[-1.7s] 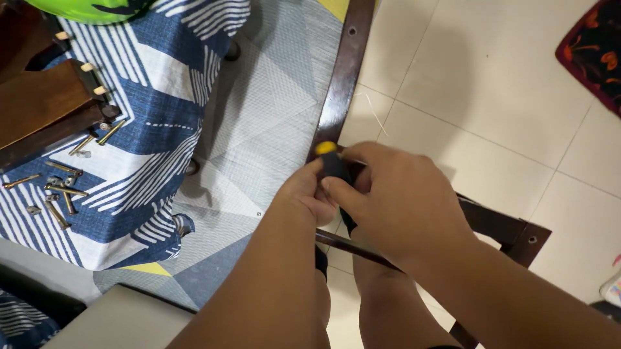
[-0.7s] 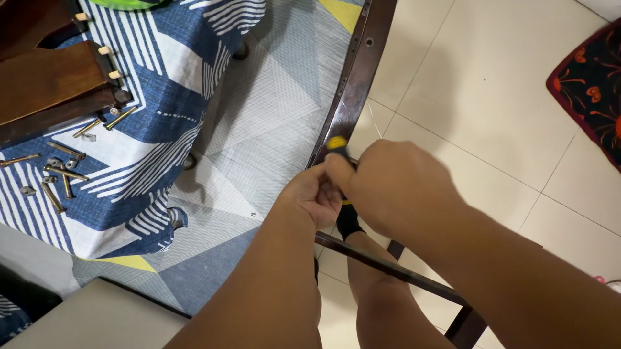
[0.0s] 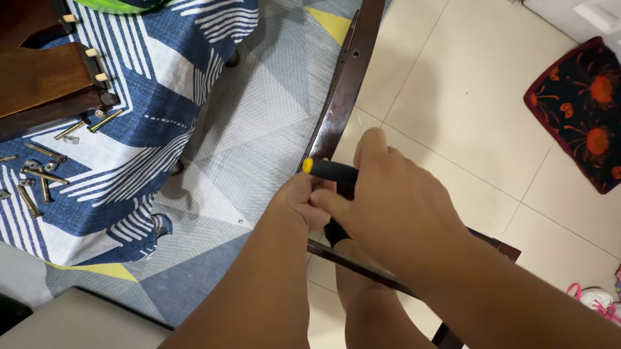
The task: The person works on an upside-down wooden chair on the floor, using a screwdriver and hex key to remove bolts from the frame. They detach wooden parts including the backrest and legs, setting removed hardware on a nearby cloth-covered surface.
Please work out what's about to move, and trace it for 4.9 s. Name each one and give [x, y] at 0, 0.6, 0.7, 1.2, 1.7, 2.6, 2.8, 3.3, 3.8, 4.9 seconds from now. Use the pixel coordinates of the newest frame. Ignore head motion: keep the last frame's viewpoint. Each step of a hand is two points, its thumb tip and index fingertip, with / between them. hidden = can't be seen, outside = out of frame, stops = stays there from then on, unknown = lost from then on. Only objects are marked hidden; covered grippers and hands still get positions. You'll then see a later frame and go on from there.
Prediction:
black and yellow T-handle hex key: [332, 172] [330, 189] [335, 177] [317, 182] [320, 173] [343, 174] [339, 168] [315, 161] [309, 157] [346, 111]
dark wooden chair frame: [359, 254] [377, 259] [376, 268] [379, 251] [381, 239] [393, 213] [395, 217] [382, 208] [367, 207] [374, 177]
left hand: [329, 161]/[333, 161] [328, 163]/[354, 173] [327, 162]/[353, 174] [322, 166]/[321, 170] [321, 156]/[327, 164] [327, 155]/[333, 164] [328, 151]/[333, 153] [326, 164]/[328, 158] [307, 186]/[284, 173] [311, 181]/[298, 169]
right hand: [322, 198]/[370, 179] [332, 168]/[318, 205] [331, 165]/[318, 203] [316, 197]/[354, 173] [329, 177]/[349, 161] [342, 145]/[349, 161] [346, 171]/[345, 159] [307, 175]/[336, 123] [296, 174]/[327, 163] [327, 109]/[342, 129]

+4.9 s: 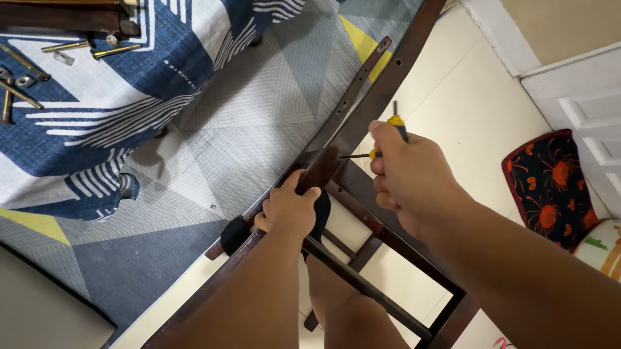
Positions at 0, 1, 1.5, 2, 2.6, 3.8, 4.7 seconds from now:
black and yellow T-handle hex key: [394, 134] [385, 158] [395, 159] [342, 165] [140, 211] [76, 123] [9, 99]
dark wooden chair frame: [374, 202] [386, 231] [397, 233] [367, 228] [293, 197] stops
narrow dark wooden slat: [58, 21] [58, 21] [58, 21] [58, 21] [58, 21] [58, 21] outside
left hand: [315, 190]/[302, 174] [319, 188]/[301, 172] [311, 189]/[305, 176] [281, 200]/[275, 181] [102, 172]/[134, 180] [49, 126]/[63, 131] outside
right hand: [376, 126]/[382, 150] [380, 115]/[389, 143] [375, 131]/[386, 146] [315, 184]/[322, 185] [189, 219]/[126, 232] [154, 30]/[162, 24] outside

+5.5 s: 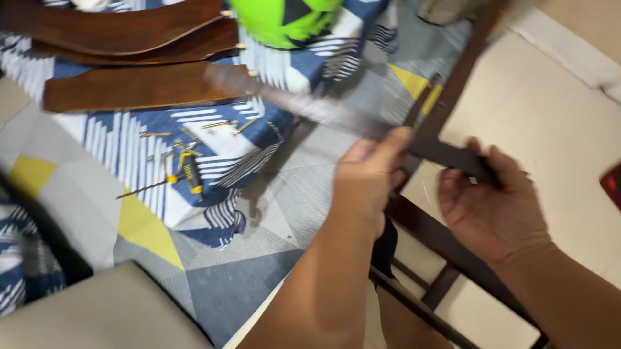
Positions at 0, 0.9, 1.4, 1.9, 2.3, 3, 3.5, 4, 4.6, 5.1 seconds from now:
dark wooden chair frame: [437, 238] [467, 263] [458, 261] [467, 268] [454, 263] [460, 268] [464, 268] [462, 268] [456, 271] [456, 271]
narrow dark wooden slat: [361, 124] [570, 272] [555, 277] [497, 258] [473, 249] [480, 247] [499, 211] [484, 213] [472, 219] [455, 229]
left hand: [402, 133]/[399, 138] [427, 230]/[418, 216] [420, 236]/[408, 240] [436, 245]/[433, 249] [434, 244]/[431, 247] [446, 237]/[436, 250] [451, 239]/[439, 242] stops
right hand: [497, 149]/[478, 146] [620, 297]/[612, 295] [574, 283]/[573, 283] [520, 272]/[520, 285] [501, 270]/[497, 263] [491, 248]/[485, 256] [479, 239]/[471, 239] [459, 236]/[455, 237] [453, 237]/[451, 235] [450, 242]/[446, 249]

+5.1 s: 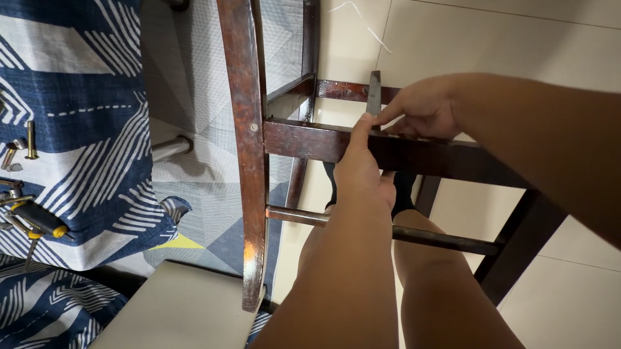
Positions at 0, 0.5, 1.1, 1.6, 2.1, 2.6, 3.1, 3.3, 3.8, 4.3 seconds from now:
dark wooden chair frame: [388, 153] [391, 157] [394, 160] [393, 160] [406, 147] [404, 143] [407, 125] [405, 130] [408, 147] [416, 133]
left hand: [364, 121]/[365, 123] [365, 122]/[369, 125] [364, 126]/[369, 136] [364, 126]/[369, 136] [382, 113]/[388, 124] [382, 105]/[392, 121] [380, 58]/[397, 90] [376, 63]/[395, 85] [363, 99]/[373, 112] [374, 79]/[375, 107]
right hand: [361, 126]/[365, 134] [354, 126]/[358, 130] [360, 128]/[362, 133] [359, 127]/[361, 135] [376, 113]/[372, 127] [372, 106]/[374, 122] [383, 81]/[385, 101] [387, 83]/[394, 110] outside [548, 163]/[542, 157]

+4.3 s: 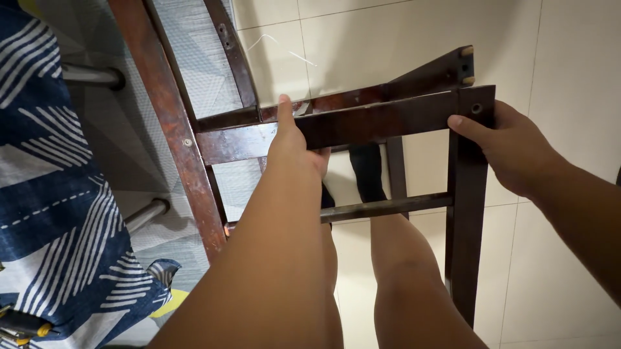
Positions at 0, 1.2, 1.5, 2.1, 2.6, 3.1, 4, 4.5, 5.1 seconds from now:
dark wooden chair frame: [340, 127] [340, 132] [336, 133] [332, 131] [330, 132] [328, 133] [329, 118] [336, 109] [333, 128]
left hand: [282, 93]/[301, 115] [412, 127]/[430, 99] [412, 127]/[433, 99] [405, 125]/[428, 89] [405, 128]/[428, 90] [406, 128]/[427, 88] [411, 112]/[426, 80] [250, 145]/[180, 129] [226, 188]/[180, 163]
right hand: [455, 117]/[457, 112] [458, 27]/[447, 60] [444, 51]/[449, 61] [438, 83]/[432, 96] [443, 87]/[436, 105] [448, 74]/[436, 97] [491, 53]/[438, 92] [491, 48]/[462, 87] [494, 68]/[470, 94]

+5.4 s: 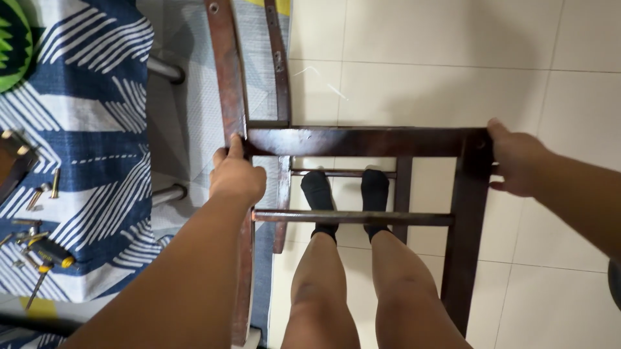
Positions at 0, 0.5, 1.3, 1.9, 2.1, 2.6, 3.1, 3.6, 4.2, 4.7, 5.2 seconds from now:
black and yellow T-handle hex key: [49, 252] [49, 252] [49, 252] [51, 230] [49, 231] outside [19, 197] [39, 194] [10, 218] [68, 190] [69, 185]
dark wooden chair frame: [354, 142] [352, 122] [285, 149] [266, 146] [269, 143] [245, 161] stops
long brass bolt: hidden hidden hidden [33, 216] [33, 216] [33, 216] [33, 216] [43, 215] [57, 214] outside hidden
left hand: [255, 173]/[232, 134] [246, 161]/[232, 115] [194, 144]/[185, 123] [96, 223]/[88, 238] [90, 227]/[83, 238] [73, 223]/[55, 229] [20, 231]/[33, 235] [2, 216]/[15, 231] [41, 210]/[43, 208] [15, 208]/outside [19, 197]/[9, 190]
right hand: [489, 122]/[477, 142] [498, 109]/[492, 110] [267, 147]/[247, 111] [262, 135]/[256, 98] [263, 129]/[266, 99] [78, 177]/[112, 157] [41, 167]/[50, 161] [45, 168]/[65, 167] [14, 200]/[36, 199] [73, 166]/[92, 172] [82, 152]/[100, 152]

